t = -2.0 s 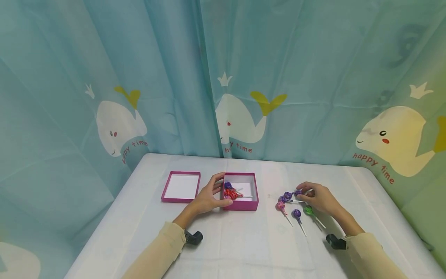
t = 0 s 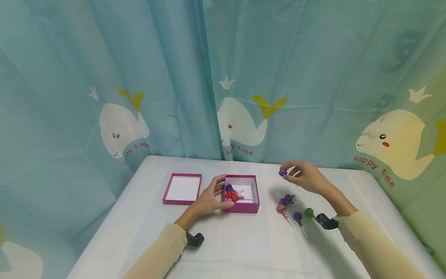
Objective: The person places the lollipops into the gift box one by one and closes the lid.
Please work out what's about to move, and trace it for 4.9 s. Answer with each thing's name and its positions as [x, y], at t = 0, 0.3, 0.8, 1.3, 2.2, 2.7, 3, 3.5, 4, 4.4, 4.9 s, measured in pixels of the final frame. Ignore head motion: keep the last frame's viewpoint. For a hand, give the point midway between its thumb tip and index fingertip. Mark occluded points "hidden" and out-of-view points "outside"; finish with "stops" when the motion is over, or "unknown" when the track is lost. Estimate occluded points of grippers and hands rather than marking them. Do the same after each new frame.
purple lollipop: [283, 173] [272, 168] [253, 167] [240, 176] [233, 184] [233, 185] [236, 185] [236, 186] [234, 188] stops
right hand: [283, 175] [271, 170] [252, 170] [238, 179] [232, 187] [231, 188] [230, 189] [230, 190] [231, 189] [234, 186] [246, 178]

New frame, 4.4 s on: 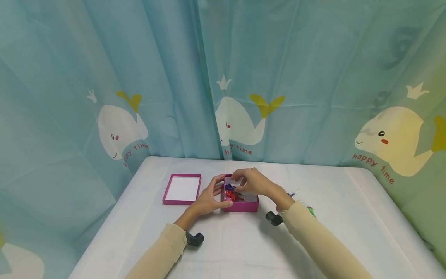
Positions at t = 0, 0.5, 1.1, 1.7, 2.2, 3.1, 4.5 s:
right hand: [233, 186] [244, 178] [278, 183] [298, 194] [305, 203] [307, 212] [308, 206]

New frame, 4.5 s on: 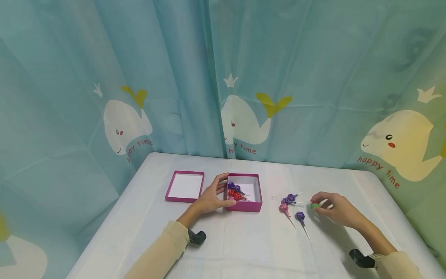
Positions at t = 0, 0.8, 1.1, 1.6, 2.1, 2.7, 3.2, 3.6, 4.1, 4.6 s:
green lollipop: [315, 206] [291, 178] [276, 172] [253, 170] [240, 178] [235, 184] [234, 186] stops
right hand: [312, 208] [291, 180] [276, 174] [254, 172] [240, 179] [234, 184] [233, 186] [232, 187] [232, 186] [235, 184]

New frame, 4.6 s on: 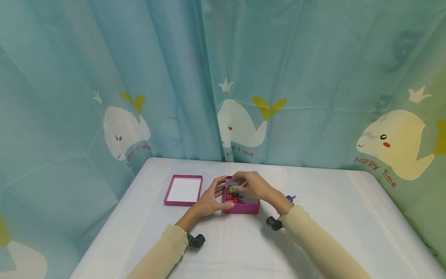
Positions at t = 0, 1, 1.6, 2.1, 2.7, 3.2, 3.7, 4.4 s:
purple lollipop: [289, 199] [289, 199] [289, 199] [289, 199] [289, 198] [289, 198] [288, 198] [275, 177]
right hand: [233, 186] [263, 181] [284, 190] [289, 197] [289, 199] [289, 199] [289, 199] [275, 180]

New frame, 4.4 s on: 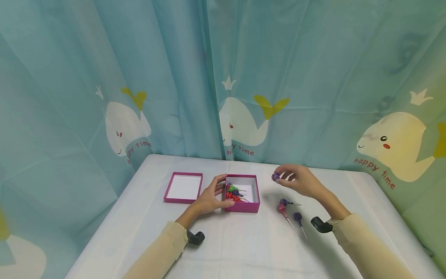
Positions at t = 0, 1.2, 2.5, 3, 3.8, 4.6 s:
purple lollipop: [276, 177] [237, 185] [234, 193] stops
right hand: [276, 180] [236, 188] [234, 194] [234, 191] [256, 183] [276, 189]

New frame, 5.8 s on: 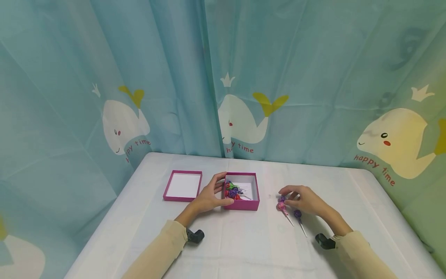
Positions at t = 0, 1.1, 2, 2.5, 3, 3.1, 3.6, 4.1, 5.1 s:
purple lollipop: [282, 199] [282, 192] [254, 173] [239, 176] [236, 187] stops
right hand: [283, 200] [281, 194] [254, 176] [237, 179] [235, 189] [235, 189] [234, 190] [233, 190] [237, 183]

